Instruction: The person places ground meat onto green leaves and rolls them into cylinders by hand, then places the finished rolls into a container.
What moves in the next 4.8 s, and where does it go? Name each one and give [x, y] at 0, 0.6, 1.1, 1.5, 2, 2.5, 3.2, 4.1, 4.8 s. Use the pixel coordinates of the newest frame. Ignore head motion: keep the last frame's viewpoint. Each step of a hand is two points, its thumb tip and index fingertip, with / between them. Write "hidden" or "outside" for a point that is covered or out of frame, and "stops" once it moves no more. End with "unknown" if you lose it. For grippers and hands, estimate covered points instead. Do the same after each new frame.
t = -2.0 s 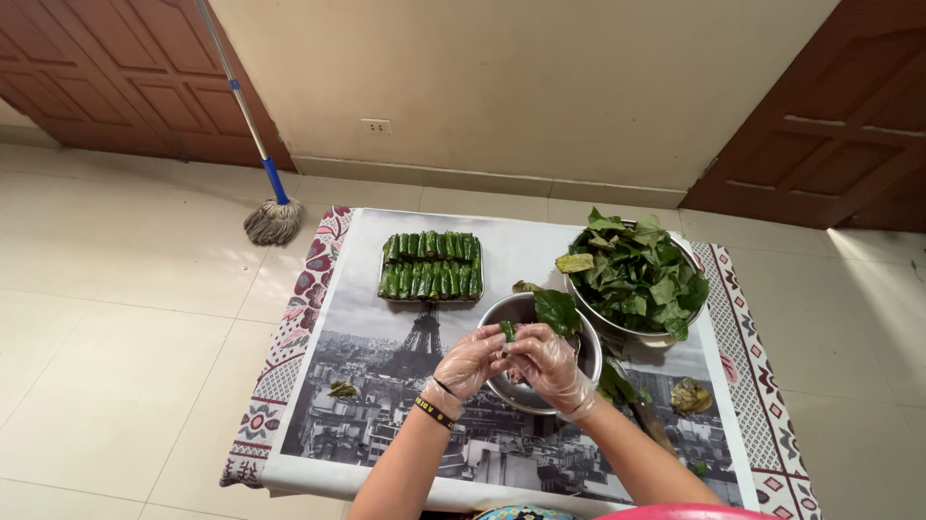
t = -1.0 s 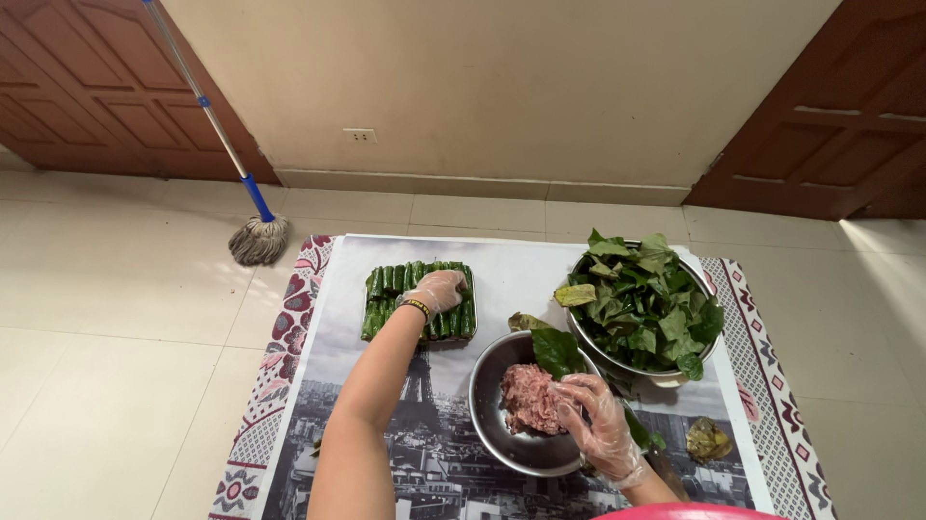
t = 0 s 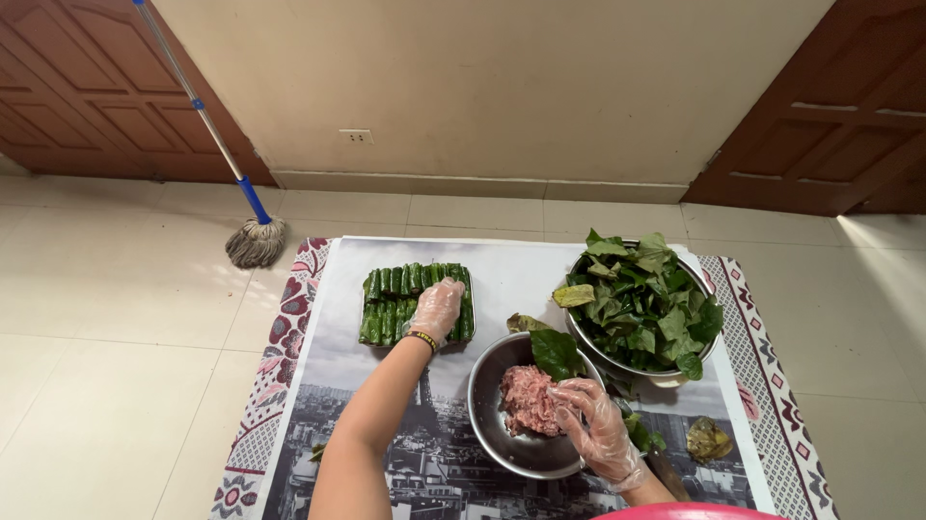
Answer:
dark glossy green leaf: [556, 352] [556, 352] [556, 352] [556, 352] [556, 352] [556, 352] [582, 374] [559, 432] [553, 455]
green leaf with pale underside: hidden hidden hidden hidden hidden [626, 325] [591, 341] [669, 411] [604, 402]
left hand: [452, 295]/[457, 296] [449, 292]/[450, 289] [477, 352]/[484, 313] [475, 348]/[480, 313] [474, 348]/[481, 309] [505, 357]/[507, 338] [564, 400]/[565, 380] [543, 408]/[546, 394] [532, 410]/[536, 391]
right hand: [556, 412]/[553, 394] [558, 412]/[554, 393] [558, 411]/[555, 394] [562, 415]/[558, 395] [623, 367]/[618, 359] [617, 335]/[622, 317] [614, 350]/[617, 350] [680, 421]/[669, 401] [613, 420]/[605, 404]

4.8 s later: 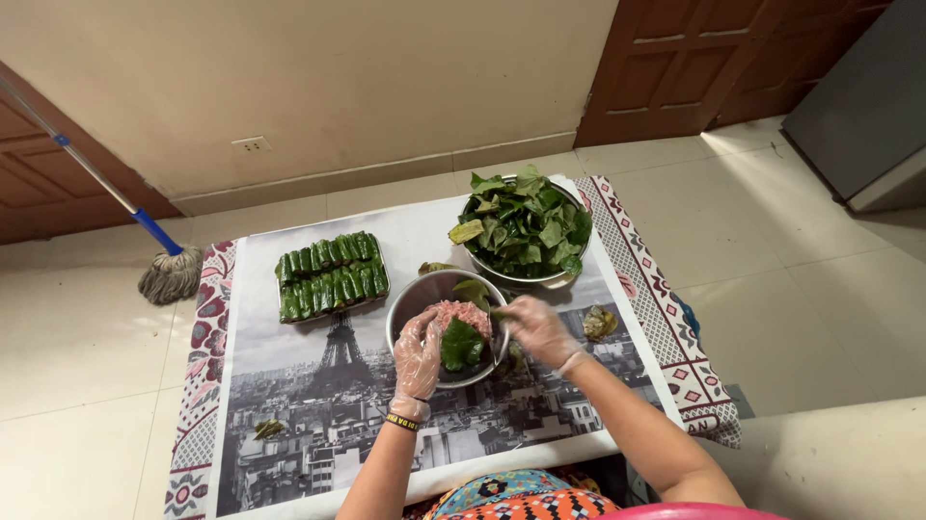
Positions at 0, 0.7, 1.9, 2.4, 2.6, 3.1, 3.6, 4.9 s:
green leaf with pale underside: [501, 312] [464, 342] stops
large green wrapping leaf: hidden [548, 237] [498, 327] [449, 318] [442, 316] [444, 339] [450, 365] [450, 340]
left hand: [434, 328]/[436, 312] [400, 336]/[406, 328] [484, 305]/[487, 281] [431, 324]/[432, 313] [427, 339]/[430, 325] [434, 332]/[435, 329] [442, 330]/[443, 330] [406, 299]/[406, 300]
right hand: [508, 324]/[501, 313] [550, 243]/[552, 239] [487, 293]/[479, 276] [470, 321]/[466, 312] [473, 305]/[471, 300] [449, 350]/[443, 322] [448, 326]/[452, 333] [487, 310]/[481, 309]

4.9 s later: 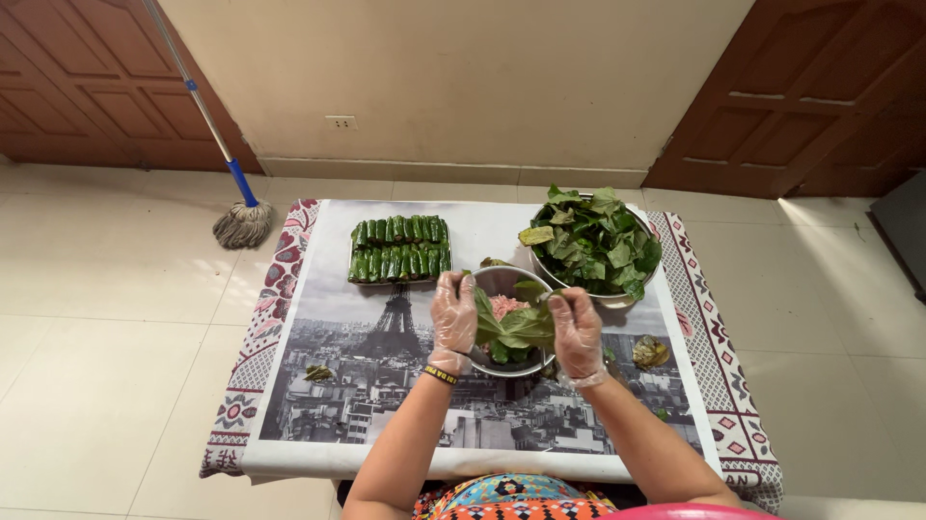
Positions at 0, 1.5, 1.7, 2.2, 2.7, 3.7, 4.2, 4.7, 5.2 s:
large green wrapping leaf: [509, 325] [496, 316] [501, 320] [470, 307] [481, 308] [501, 304] [493, 303] stops
small green leaf piece: [530, 289] [530, 289] [530, 289] [527, 287] [534, 282] [513, 296] [511, 297] [505, 290] [506, 291]
left hand: [475, 279]/[474, 281] [494, 309]/[500, 301] [493, 308]/[496, 300] [463, 305]/[464, 295] [473, 307]/[466, 300] [502, 311]/[502, 295] [484, 308]/[487, 299] [478, 308]/[499, 295] [483, 302]/[491, 289]
right hand: [553, 303]/[546, 303] [505, 336]/[504, 349] [509, 347]/[517, 359] [535, 297]/[529, 278] [544, 289]/[543, 274] [509, 315]/[507, 279] [516, 298]/[511, 263] [498, 296]/[514, 267] [499, 305]/[501, 292]

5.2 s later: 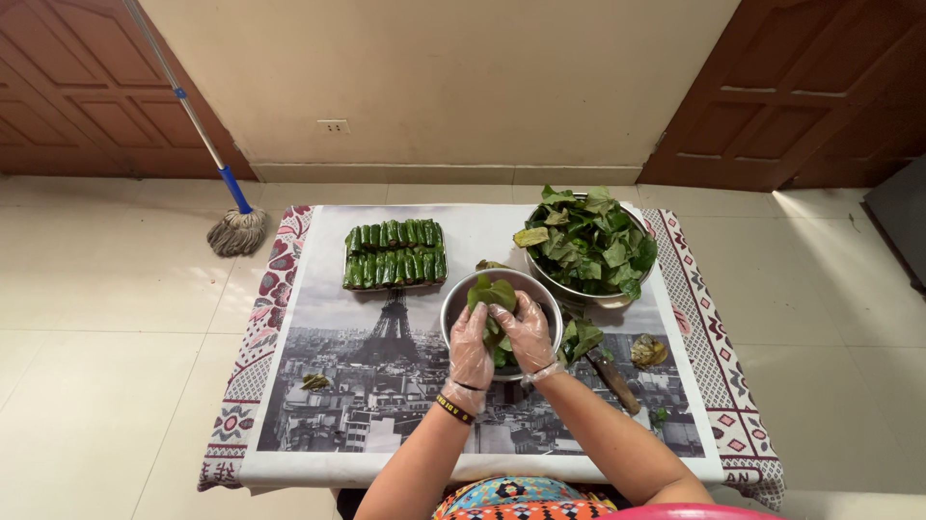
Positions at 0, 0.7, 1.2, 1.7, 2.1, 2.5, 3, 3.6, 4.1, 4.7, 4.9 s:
large green wrapping leaf: [489, 305] [490, 303] [484, 301] [480, 303] [514, 302] [535, 306] [531, 299] [534, 296] [536, 285] [500, 280] [499, 292]
knife with wooden handle: [608, 374] [608, 374] [608, 374] [608, 374] [601, 366] [597, 360] [610, 353] [566, 313] [559, 317] [611, 353] [601, 339]
left hand: [478, 306]/[486, 292] [488, 308]/[491, 298] [487, 306]/[488, 294] [477, 296]/[483, 289] [507, 285]/[506, 281] [524, 285]/[520, 283] [516, 280]/[515, 280] [522, 277]/[519, 273] [530, 279]/[526, 275] [496, 277]/[496, 271] [497, 290]/[491, 277]
right hand: [495, 308]/[496, 295] [507, 297]/[511, 295] [498, 301]/[499, 287] [506, 310]/[495, 299] [545, 319]/[543, 306] [595, 379]/[602, 346] [612, 361]/[588, 352] [557, 338]/[551, 302] [548, 322]/[550, 293] [598, 374]/[624, 346] [596, 377]/[612, 350]

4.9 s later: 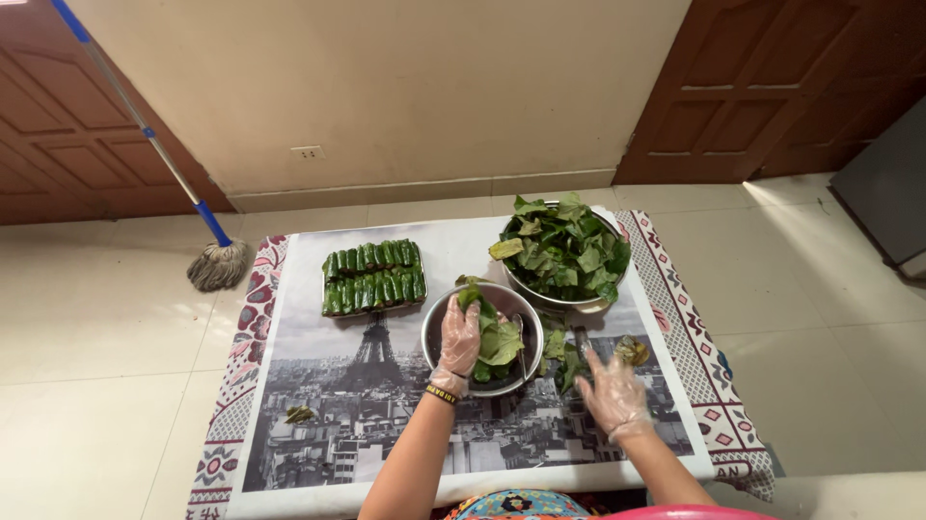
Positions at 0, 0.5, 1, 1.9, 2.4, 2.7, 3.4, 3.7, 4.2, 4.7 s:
large green wrapping leaf: [475, 303] [451, 315] [413, 331] [438, 337] [446, 336] [455, 332] [460, 327] [467, 329] [460, 325] [448, 330]
portion of ground meat: hidden hidden hidden [476, 314] [477, 296] [455, 309] [460, 323] [465, 321] [460, 319] [449, 322]
left hand: [472, 302]/[466, 290] [447, 308]/[447, 301] [403, 317]/[404, 315] [432, 326]/[433, 320] [439, 328]/[436, 322] [450, 320]/[451, 314] [466, 327]/[469, 314] [463, 329]/[469, 318] [469, 329]/[468, 313] [445, 323]/[449, 311]
right hand: [579, 379]/[592, 350] [457, 307]/[457, 307] [469, 346]/[470, 322] [474, 314]/[474, 311] [476, 304]/[473, 302] [458, 312]/[452, 307] [472, 328]/[462, 311] [474, 326]/[465, 322] [468, 329]/[466, 316] [480, 303]/[474, 299]

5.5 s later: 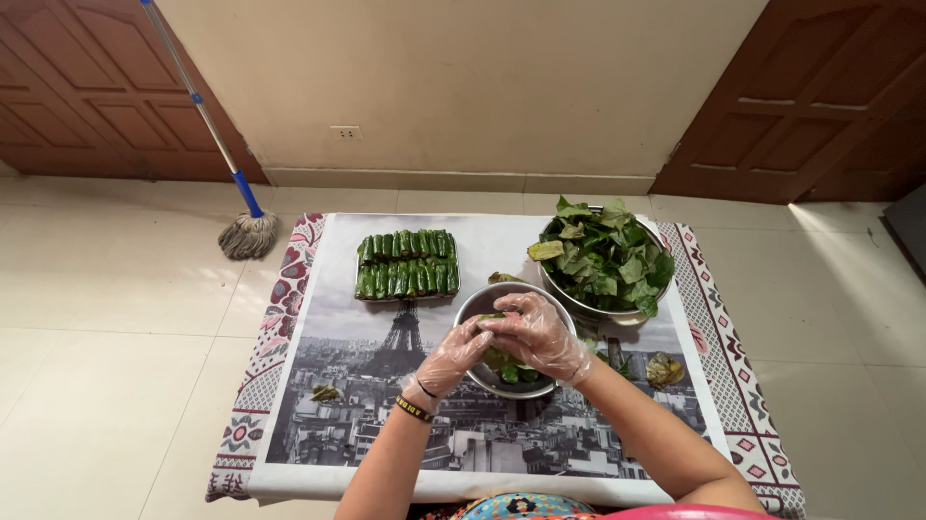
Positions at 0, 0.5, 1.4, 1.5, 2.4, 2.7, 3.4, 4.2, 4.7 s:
large green wrapping leaf: [493, 326] [496, 335] [501, 336] [502, 338] [508, 313] [512, 321] [512, 317] [488, 310] [472, 263]
left hand: [492, 334]/[503, 320] [492, 333]/[506, 330] [502, 334]/[510, 321] [497, 331]/[508, 317] [508, 333]/[508, 321] [510, 335]/[507, 322] [501, 325]/[500, 318] [482, 313]/[485, 305] [421, 293]/[418, 271]
right hand: [496, 338]/[487, 321] [513, 352]/[496, 330] [507, 334]/[499, 323] [509, 334]/[496, 321] [512, 321]/[509, 307] [518, 323]/[515, 317] [516, 318]/[515, 316] [498, 305]/[496, 301] [476, 258]/[479, 263]

